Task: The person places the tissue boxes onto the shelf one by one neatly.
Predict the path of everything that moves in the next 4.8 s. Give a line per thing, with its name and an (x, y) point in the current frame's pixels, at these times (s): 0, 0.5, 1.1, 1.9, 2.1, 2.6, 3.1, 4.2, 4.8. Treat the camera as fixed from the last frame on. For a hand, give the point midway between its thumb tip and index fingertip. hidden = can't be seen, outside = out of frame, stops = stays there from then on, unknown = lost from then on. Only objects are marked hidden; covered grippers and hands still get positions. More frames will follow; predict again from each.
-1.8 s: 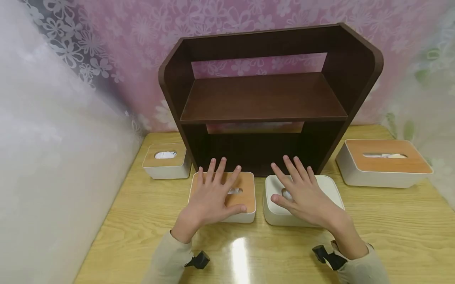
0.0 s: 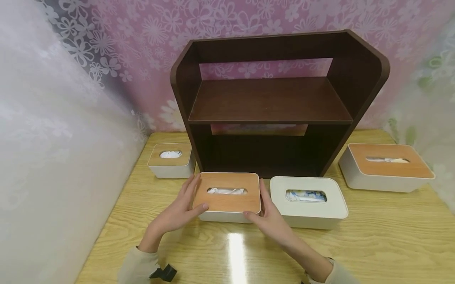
white tissue box with orange-brown wooden lid: (227, 196) (228, 196) (229, 195) (230, 181) (231, 178) (233, 171) (233, 169) (233, 167) (233, 160)
left hand: (208, 188) (206, 190) (212, 192) (215, 178) (215, 176) (218, 169) (218, 166) (215, 171) (214, 168)
right hand: (257, 193) (259, 195) (260, 195) (261, 178) (262, 173) (263, 164) (264, 163) (264, 177) (265, 168)

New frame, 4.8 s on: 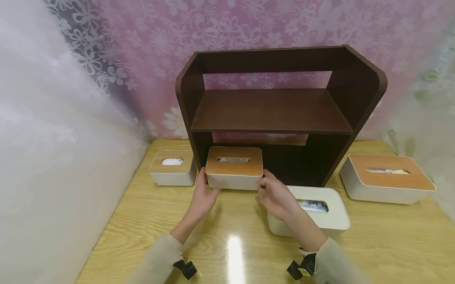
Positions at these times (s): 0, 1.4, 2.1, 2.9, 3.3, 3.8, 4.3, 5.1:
white tissue box with orange-brown wooden lid: (235, 167) (235, 156) stops
left hand: (215, 175) (218, 164) (219, 162) (220, 163) (219, 163) (225, 168) (247, 176) (266, 190)
right hand: (266, 175) (268, 161) (266, 159) (267, 160) (265, 160) (279, 161) (299, 177) (330, 191)

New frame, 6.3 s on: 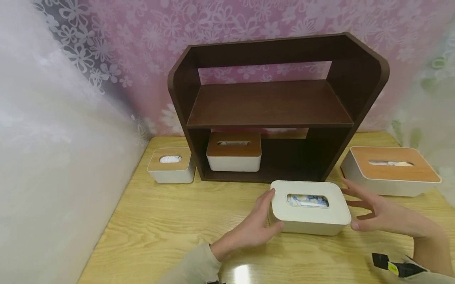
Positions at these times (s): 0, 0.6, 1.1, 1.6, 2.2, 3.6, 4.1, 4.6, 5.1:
all-white rounded tissue box: (309, 207) (309, 207) (305, 203) (300, 192) (296, 187) (295, 174) (295, 172) (295, 170) (293, 164)
left hand: (282, 204) (281, 201) (279, 198) (272, 191) (269, 185) (271, 172) (270, 176) (270, 177) (272, 179)
right hand: (349, 197) (350, 199) (339, 205) (330, 196) (323, 194) (325, 181) (327, 182) (330, 180) (320, 180)

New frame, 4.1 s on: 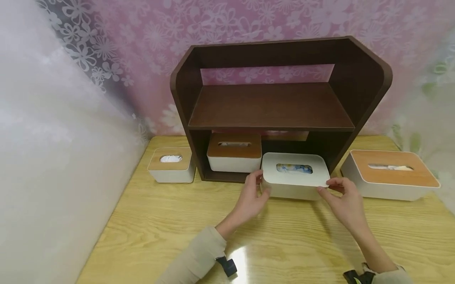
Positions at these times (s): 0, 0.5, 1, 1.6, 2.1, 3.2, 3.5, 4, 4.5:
all-white rounded tissue box: (294, 175) (294, 173) (293, 168) (293, 166) (293, 165) (291, 157) stops
left hand: (270, 179) (270, 180) (272, 182) (273, 181) (277, 181) (281, 176) (280, 177) (277, 182) (261, 188)
right hand: (326, 186) (329, 184) (319, 184) (314, 184) (308, 185) (304, 176) (306, 175) (303, 179) (287, 186)

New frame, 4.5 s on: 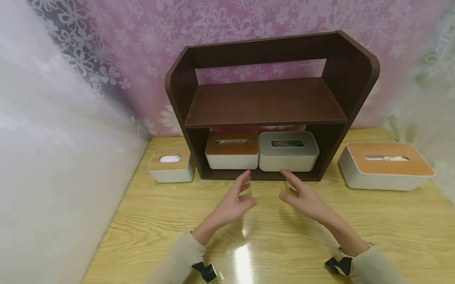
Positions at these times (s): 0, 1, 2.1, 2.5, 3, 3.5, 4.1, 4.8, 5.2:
small white tissue box with light bamboo lid: (171, 165) (171, 165) (171, 165) (171, 165) (171, 164) (172, 164) (168, 165) (164, 168) (162, 170)
left hand: (259, 183) (170, 184) (148, 170) (152, 169) (156, 168) (162, 166) (161, 168) (156, 171) (154, 173)
right hand: (284, 181) (231, 201) (194, 185) (192, 178) (189, 174) (192, 172) (186, 172) (185, 174) (187, 178)

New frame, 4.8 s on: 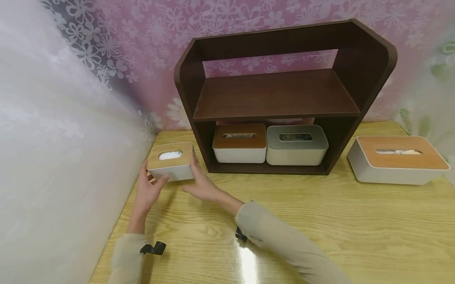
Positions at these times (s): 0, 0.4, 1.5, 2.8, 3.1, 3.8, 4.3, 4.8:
small white tissue box with light bamboo lid: (171, 162) (170, 164) (183, 163) (217, 118) (220, 115) (221, 108) (225, 104) (225, 101)
left hand: (164, 166) (162, 167) (172, 174) (195, 127) (198, 121) (197, 112) (200, 114) (206, 116)
right hand: (192, 169) (194, 172) (212, 171) (254, 132) (258, 124) (260, 113) (262, 106) (260, 111)

